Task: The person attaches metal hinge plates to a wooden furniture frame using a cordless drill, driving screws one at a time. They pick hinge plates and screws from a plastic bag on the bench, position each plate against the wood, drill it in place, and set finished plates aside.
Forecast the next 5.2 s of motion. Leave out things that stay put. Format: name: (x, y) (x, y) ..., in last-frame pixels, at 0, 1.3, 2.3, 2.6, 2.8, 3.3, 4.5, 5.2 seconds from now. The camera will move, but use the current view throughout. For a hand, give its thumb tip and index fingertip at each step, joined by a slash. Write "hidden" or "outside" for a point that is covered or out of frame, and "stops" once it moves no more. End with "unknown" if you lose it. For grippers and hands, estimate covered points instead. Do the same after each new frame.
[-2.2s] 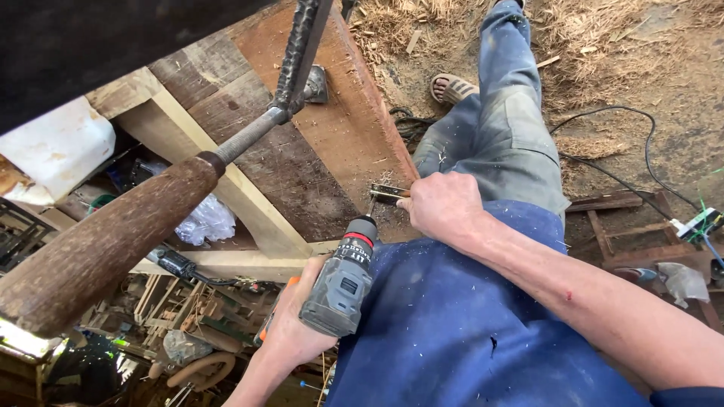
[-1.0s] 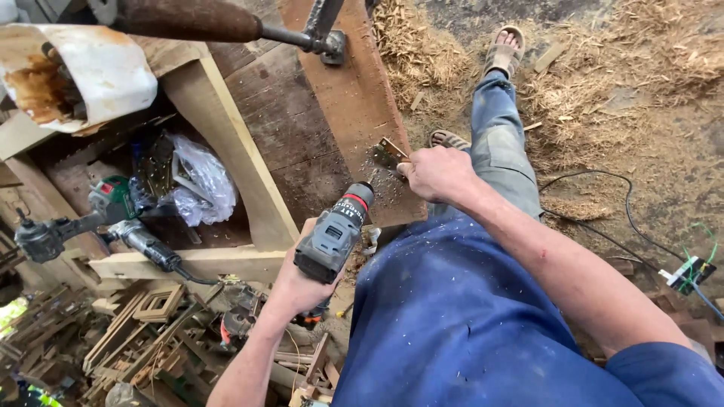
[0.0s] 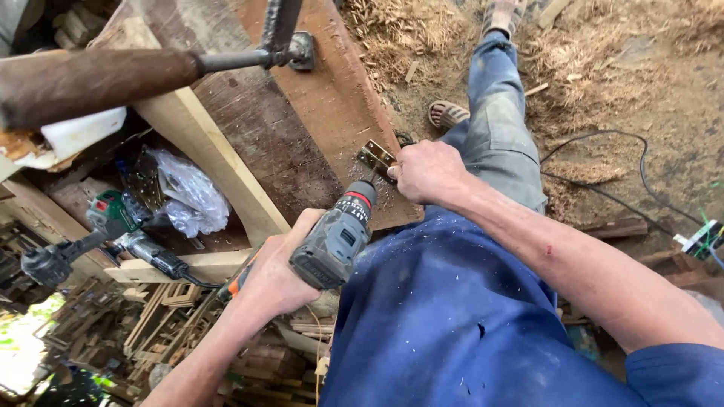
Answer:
gray and orange cordless drill: (337, 240) (334, 231) (341, 249) (338, 247) (337, 247) (348, 249) (345, 241) (349, 260)
brass hinge plate: (379, 161) (381, 158) (394, 164) (394, 168) stops
left hand: (319, 278)/(328, 225) (319, 278)/(326, 225) (352, 281)/(339, 238) (348, 279)/(338, 238) (342, 280)/(336, 233) (342, 276)/(341, 235) (338, 285)/(339, 232) (351, 294)/(347, 246)
right hand: (395, 172)/(408, 175) (394, 174)/(411, 181) (401, 161)/(418, 162) (402, 161)/(419, 166) (403, 163)/(419, 174) (402, 169)/(416, 175) (403, 167)/(422, 172) (397, 165)/(421, 168)

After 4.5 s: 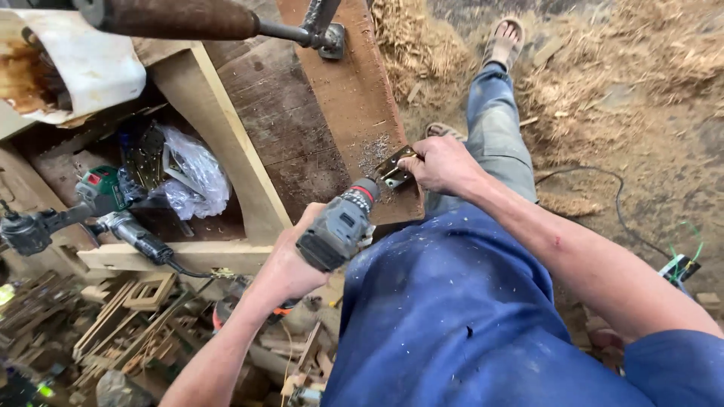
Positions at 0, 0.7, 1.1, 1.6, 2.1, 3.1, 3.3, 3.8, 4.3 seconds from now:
gray and orange cordless drill: (340, 226) (341, 247) (356, 249) (364, 239) (360, 240) (335, 236) (334, 232) (339, 225) (268, 238)
left hand: (329, 271)/(336, 216) (341, 282)/(341, 233) (350, 277)/(351, 229) (364, 262)/(356, 226) (362, 265)/(354, 221) (337, 270)/(336, 222) (338, 265)/(339, 216) (338, 258)/(337, 209) (308, 255)/(300, 239)
right hand: (402, 162)/(419, 170) (396, 161)/(419, 167) (398, 160)/(417, 164) (402, 162)/(419, 165) (403, 160)/(421, 165) (401, 164)/(420, 163) (401, 165)/(421, 164) (399, 169)/(423, 170) (419, 165)/(433, 174)

